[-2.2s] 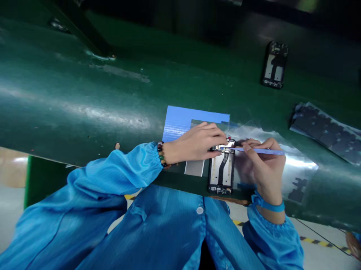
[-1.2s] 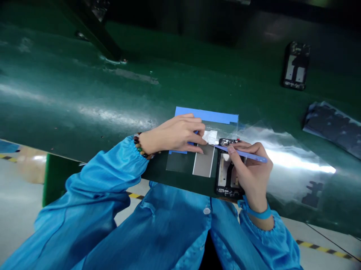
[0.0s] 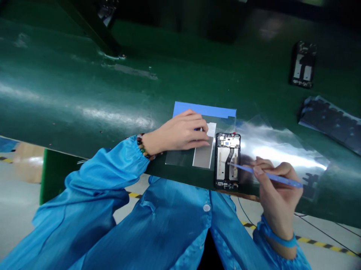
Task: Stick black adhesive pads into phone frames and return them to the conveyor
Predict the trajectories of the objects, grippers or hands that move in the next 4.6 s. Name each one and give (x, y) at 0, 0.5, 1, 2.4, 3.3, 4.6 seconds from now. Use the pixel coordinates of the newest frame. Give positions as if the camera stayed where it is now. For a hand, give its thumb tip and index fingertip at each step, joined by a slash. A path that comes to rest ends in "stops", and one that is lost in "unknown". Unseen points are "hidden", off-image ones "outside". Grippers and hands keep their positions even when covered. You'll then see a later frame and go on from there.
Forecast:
blue tweezers: (270, 177) (254, 195) (283, 188) (320, 175) (265, 155) outside
black phone frame: (228, 160) (228, 159) (228, 161) (230, 161) (227, 160) (229, 171)
black adhesive pad: (310, 185) (310, 185) (310, 185) (275, 160) (230, 150) (227, 160)
left hand: (208, 146)/(206, 142) (218, 186)/(214, 185) (217, 186)/(218, 186) (229, 143)/(235, 134) (223, 144)/(235, 134) (215, 193)/(225, 193)
right hand: (254, 169)/(269, 178) (242, 187)/(253, 195) (268, 182)/(282, 190) (306, 166)/(321, 177) (255, 147)/(268, 157) (356, 133)/(346, 125)

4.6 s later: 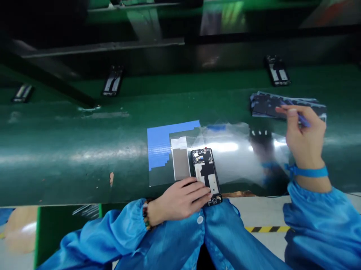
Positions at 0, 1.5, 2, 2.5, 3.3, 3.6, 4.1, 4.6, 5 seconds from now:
blue tweezers: (302, 119) (254, 171) (272, 138) (276, 159) (265, 156) (260, 160) (268, 168) outside (304, 113)
black phone frame: (206, 175) (217, 75) stops
black phone frame: (113, 81) (120, 77) (205, 166) (206, 166) (206, 170) stops
clear sheet of black pads: (289, 107) (261, 159) (252, 157) (252, 157) (256, 158) stops
clear sheet of black pads: hidden hidden hidden hidden (260, 156) (254, 157) (259, 159) outside (270, 108)
left hand: (203, 201)/(211, 198) (116, 58)/(124, 77) (205, 154)/(204, 137) (200, 152)/(205, 144) (222, 152)/(222, 144) (227, 152)/(226, 145) (228, 151)/(228, 146) (232, 162)/(229, 146) (228, 152)/(228, 148)
right hand: (288, 113)/(282, 109) (246, 175)/(246, 171) (262, 145)/(259, 132) (264, 152)/(257, 147) (248, 161)/(253, 151) (242, 167)/(248, 154) (249, 165)/(253, 157) (345, 126)/outside (315, 122)/(299, 109)

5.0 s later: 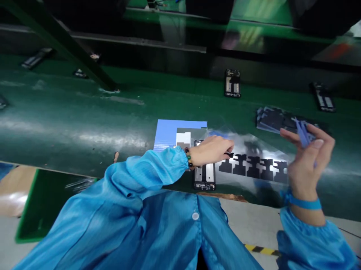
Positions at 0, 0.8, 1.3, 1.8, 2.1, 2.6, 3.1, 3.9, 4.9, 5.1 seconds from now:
blue tweezers: (302, 133) (195, 158) (173, 157) (232, 150) (228, 151) (231, 150) (260, 168) (235, 163) (236, 162) (247, 157)
black adhesive pad: (227, 164) (227, 164) (227, 164) (227, 164) (227, 164) (227, 164) (227, 163) (206, 156) stops
left hand: (228, 157)/(228, 153) (165, 176)/(167, 169) (167, 197)/(170, 170) (180, 163)/(182, 157) (201, 153)/(207, 144) (200, 153)/(201, 151) (219, 178)/(217, 169) (200, 151)/(204, 144) (200, 152)/(208, 149) (198, 149)/(207, 143)
right hand: (311, 141)/(299, 129) (183, 158)/(190, 161) (161, 156)/(171, 158) (218, 145)/(233, 149) (217, 148)/(228, 152) (221, 148)/(232, 151) (246, 162)/(258, 168) (224, 155)/(235, 164) (227, 155)/(237, 162) (241, 153)/(247, 158)

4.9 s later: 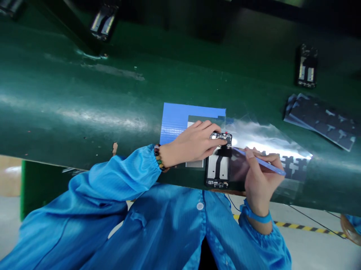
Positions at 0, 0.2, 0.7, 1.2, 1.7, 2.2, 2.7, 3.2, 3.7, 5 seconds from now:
blue tweezers: (259, 161) (276, 157) (233, 139) (225, 139) (226, 138) (226, 139) (243, 191) (240, 189) (273, 177) (281, 181)
black phone frame: (218, 160) (219, 160) (218, 164) (218, 164) (218, 164) (218, 164) (218, 158) (218, 160) (217, 168) (232, 33)
black adhesive pad: (223, 150) (223, 151) (220, 155) (220, 155) (220, 155) (220, 155) (222, 150) (222, 150) (220, 157) hidden
left hand: (215, 146)/(225, 142) (214, 141)/(224, 136) (190, 150)/(195, 143) (190, 151)/(195, 145) (190, 151)/(195, 145) (190, 150)/(195, 145) (204, 193)/(203, 190) (208, 189)/(208, 187) (206, 198)/(206, 194) unknown
right hand: (250, 152)/(260, 161) (270, 152)/(274, 158) (221, 136)/(231, 140) (213, 135)/(222, 139) (214, 135)/(222, 138) (215, 134)/(223, 138) (228, 185)/(239, 193) (227, 183)/(236, 190) (265, 168)/(275, 178) (268, 169)/(276, 177)

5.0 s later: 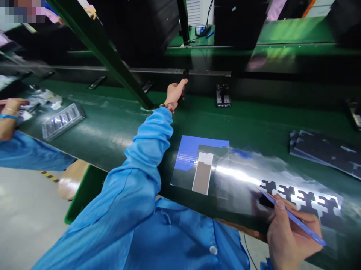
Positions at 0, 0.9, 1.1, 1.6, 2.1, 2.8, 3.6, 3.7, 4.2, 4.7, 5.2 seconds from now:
blue tweezers: (293, 218) (257, 151) (248, 150) (235, 167) (208, 175) (250, 166) (307, 179) (324, 185) (319, 206) (275, 187) (256, 181)
black adhesive pad: (267, 193) (267, 193) (267, 193) (267, 193) (267, 193) (267, 193) (267, 193) (267, 193) (270, 191) (241, 173) (224, 169)
right hand: (275, 200)/(290, 214) (248, 146)/(261, 152) (242, 146)/(254, 151) (226, 161)/(238, 167) (200, 172)/(208, 178) (243, 161)/(257, 168) (315, 180)/(313, 184) (349, 194)/(328, 192) (301, 198)/(323, 208) (264, 180)/(281, 190) (245, 173)/(258, 182)

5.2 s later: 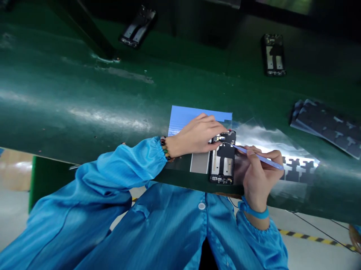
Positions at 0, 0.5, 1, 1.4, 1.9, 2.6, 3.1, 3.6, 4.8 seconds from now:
blue tweezers: (259, 157) (257, 156) (261, 160) (229, 148) (233, 149) (246, 187) (276, 180) (280, 181) (287, 181)
black phone frame: (222, 157) (222, 157) (222, 158) (221, 157) (221, 157) (223, 157) (221, 162) (256, 138) (249, 42)
black phone frame: (138, 26) (138, 26) (138, 26) (138, 26) (138, 26) (138, 26) (138, 26) (138, 26) (227, 99)
black adhesive pad: (226, 147) (226, 147) (226, 148) hidden hidden (226, 146) (223, 150) (243, 128) hidden
left hand: (219, 142)/(226, 132) (220, 141)/(225, 135) (215, 139)/(223, 134) (196, 149)/(196, 144) (196, 148)/(198, 142) (210, 181)/(209, 181) (209, 196)/(212, 189) (221, 141)/(229, 142) (232, 86)/(226, 76)
right hand: (249, 150)/(261, 158) (247, 149)/(258, 157) (252, 154)/(262, 159) (220, 145)/(230, 150) (225, 146)/(237, 151) (235, 181)/(243, 187) (264, 172)/(276, 181) (274, 172)/(283, 181) (276, 170)/(287, 179)

